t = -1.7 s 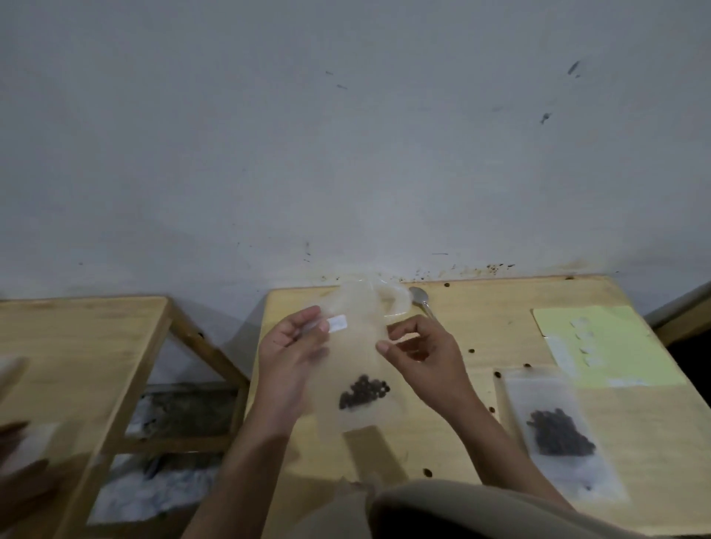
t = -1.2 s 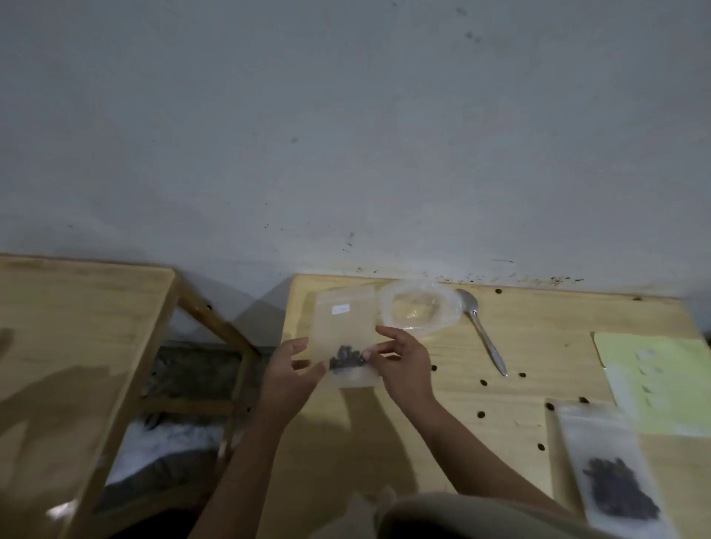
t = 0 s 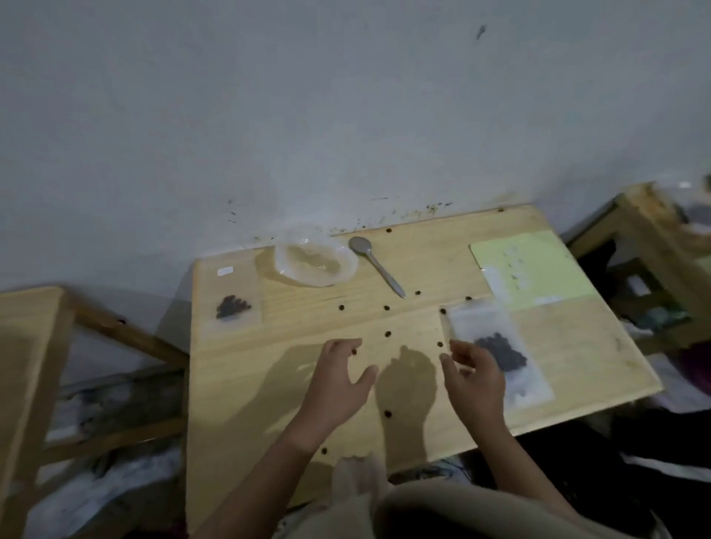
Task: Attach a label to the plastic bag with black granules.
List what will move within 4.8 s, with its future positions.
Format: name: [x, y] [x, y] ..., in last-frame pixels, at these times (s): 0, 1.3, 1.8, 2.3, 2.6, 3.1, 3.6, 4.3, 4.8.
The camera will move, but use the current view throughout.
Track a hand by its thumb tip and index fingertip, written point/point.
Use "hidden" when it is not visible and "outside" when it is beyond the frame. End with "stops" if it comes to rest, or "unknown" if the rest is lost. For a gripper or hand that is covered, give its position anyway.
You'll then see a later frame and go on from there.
plastic bag with black granules: [497, 348] [519, 302] [499, 283] [502, 270] [509, 274] [479, 300] [375, 333] [253, 335] [232, 296]
small white label: hidden [546, 249] [523, 247] [534, 230] [539, 239] [476, 265] [368, 303] [231, 298] [224, 270]
left hand: [375, 360]/[362, 334] [513, 317]/[514, 281] [493, 288]/[488, 261] [498, 273]/[491, 242] [509, 281]/[506, 245] [473, 314]/[476, 277] [369, 311]/[357, 301] [218, 304]/[192, 292] [217, 321]/[199, 312]
right hand: [444, 354]/[450, 343] [559, 305]/[563, 303] [518, 249]/[517, 248] [533, 231]/[535, 236] [530, 240]/[544, 243] [482, 260]/[488, 266] [376, 304]/[392, 298] [285, 352]/[283, 314] [249, 309]/[257, 291]

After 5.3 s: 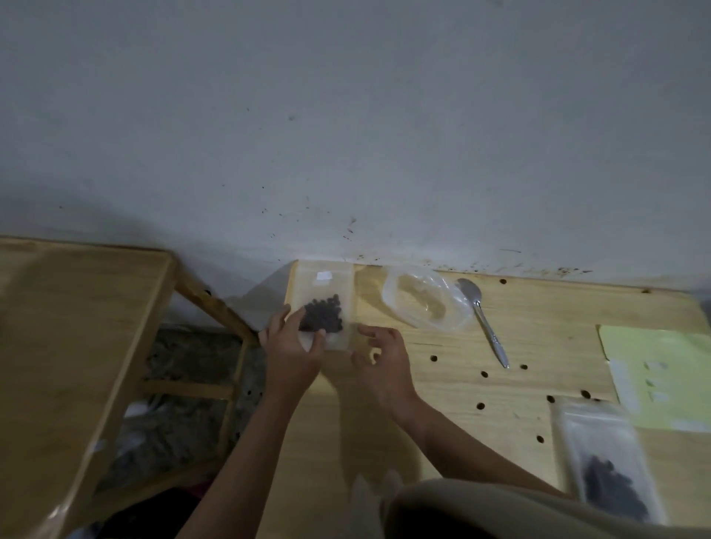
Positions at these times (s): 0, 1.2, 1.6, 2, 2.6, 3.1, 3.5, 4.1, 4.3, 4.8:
plastic bag with black granules: [608, 467] [609, 452] [645, 422] [644, 402] [674, 410] [673, 432] [589, 447] [375, 415] [360, 375] [323, 305]
small white label: [655, 365] [655, 365] [655, 365] [660, 361] [694, 367] [666, 385] [580, 410] [365, 363] [354, 328] [326, 273]
left hand: [323, 332]/[305, 316] [622, 471]/[592, 432] [634, 437]/[626, 390] [631, 415]/[633, 367] [654, 423]/[688, 368] [654, 446]/[702, 395] [587, 422]/[590, 414] [361, 384]/[347, 355] [343, 387]/[320, 349] [315, 330]/[297, 308]
right hand: [354, 352]/[359, 327] [652, 470]/[657, 453] [700, 416]/[692, 404] [669, 370]/[662, 373] [709, 369]/outside [686, 388]/[705, 398] [609, 421]/[632, 429] [414, 456]/[424, 435] [386, 415]/[396, 386] [341, 331]/[356, 306]

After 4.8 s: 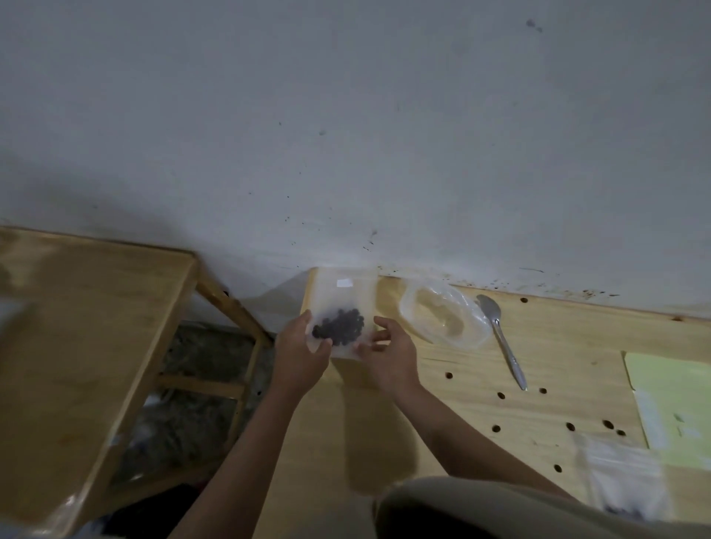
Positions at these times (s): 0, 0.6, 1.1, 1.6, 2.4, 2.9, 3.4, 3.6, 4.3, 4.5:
plastic bag with black granules: [624, 483] [624, 483] [624, 483] [621, 506] [697, 466] [689, 430] [697, 449] outside [614, 483] [568, 481]
small white label: [685, 417] [685, 417] [685, 417] [685, 417] [685, 417] [689, 412] outside outside [615, 431] [571, 427]
left hand: [331, 339]/[313, 316] [365, 374]/[344, 341] [541, 500]/[526, 463] outside/[599, 487] [686, 488]/[688, 442] [676, 455]/[678, 400] [690, 468]/[683, 408] [702, 484]/outside [571, 497]/[602, 443] [523, 493]/[548, 440]
right hand: [357, 342]/[372, 318] [394, 383]/[410, 353] [597, 509]/[609, 489] outside/[674, 525] outside [700, 423]/[692, 418] outside outside [636, 440]/[655, 454] [592, 437]/[619, 449]

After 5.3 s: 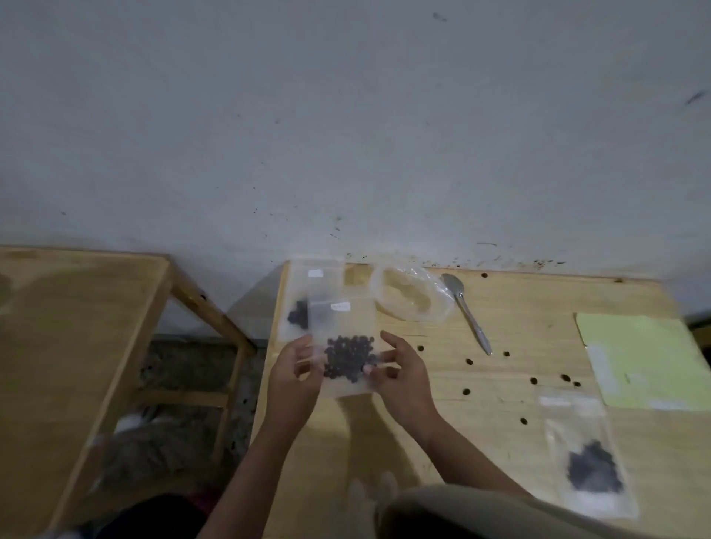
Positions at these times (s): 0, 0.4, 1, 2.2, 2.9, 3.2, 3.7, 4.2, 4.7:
plastic bag with black granules: [345, 345] [315, 297] stops
plastic bag with black granules: [588, 453] [588, 453] [588, 453] [587, 450] [617, 414] [612, 394] [631, 394] [653, 405] [657, 416]
small white label: [341, 306] [317, 270] stops
small white label: [637, 377] [637, 377] [637, 377] [637, 377] [637, 377] [641, 371] [652, 359] [649, 363] [646, 376]
left hand: [320, 361]/[312, 335] [308, 319]/[300, 302] [319, 326]/[292, 301] [587, 467]/[548, 427] [602, 437]/[602, 379] [597, 416]/[593, 357] [606, 413]/[618, 357] [630, 432]/[651, 373] [650, 430]/[670, 387]
right hand: [367, 369]/[379, 333] [326, 313]/[346, 294] [368, 333]/[382, 312] [625, 466]/[623, 465] [657, 389]/[652, 378] [650, 379]/[644, 378] [663, 361]/[664, 368] [662, 362]/[671, 370] [662, 377]/[698, 388]

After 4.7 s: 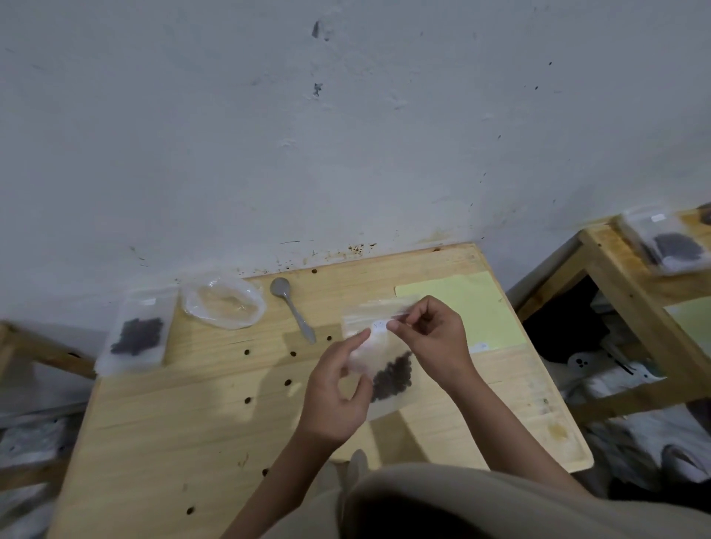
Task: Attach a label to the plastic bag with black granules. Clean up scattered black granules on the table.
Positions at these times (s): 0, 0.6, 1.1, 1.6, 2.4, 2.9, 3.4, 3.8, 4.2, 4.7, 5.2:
plastic bag with black granules: [383, 359] [216, 411] [112, 383] [128, 326] [134, 329] stops
small white label: [379, 326] [219, 368] [112, 342] [132, 302] stops
black granule: [190, 510] [190, 510] [190, 510] [190, 510] [190, 510] [190, 510] [190, 513] [230, 474] [226, 469] [227, 473] hidden
left hand: [371, 373]/[370, 330] [202, 368]/[187, 357] [95, 374]/[74, 357] [124, 362]/[106, 349] [168, 462]/[152, 428] [175, 469]/[158, 439] [175, 468]/[156, 436] stops
right hand: [390, 323]/[410, 326] [235, 380]/[242, 349] [156, 403]/[149, 365] [155, 342]/[162, 319] [231, 436]/[229, 424] [183, 530]/[198, 500] [186, 508]/[200, 508] [219, 508]/[219, 496] [220, 491]/[232, 462] [227, 479]/[226, 475] [263, 475]/[276, 464]

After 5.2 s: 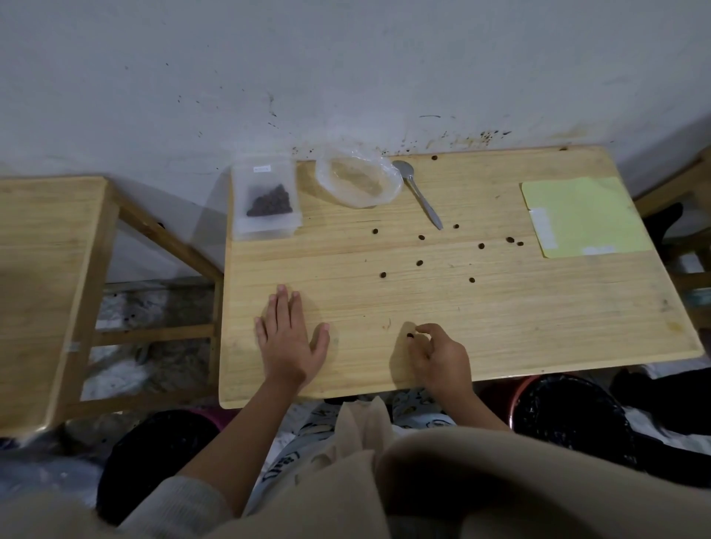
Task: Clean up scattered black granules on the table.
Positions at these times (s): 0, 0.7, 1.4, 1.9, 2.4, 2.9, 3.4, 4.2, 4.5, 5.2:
left hand: [324, 323]/[294, 296] [323, 326]/[295, 298] [323, 325]/[295, 299] [324, 324]/[295, 294] [324, 325]/[295, 298] [324, 325]/[295, 296] [324, 325]/[296, 296] [324, 326]/[294, 299] [350, 318]/[320, 300] [417, 313]/[385, 290]
right hand: [411, 337]/[417, 331] [420, 318]/[418, 340] [392, 287]/[391, 297] [387, 272]/[389, 274] [406, 272]/[399, 286] [418, 264]/[417, 261] [419, 262]/[423, 268] [460, 289]/[452, 299] [495, 272]/[510, 301] [469, 279]/[464, 280]

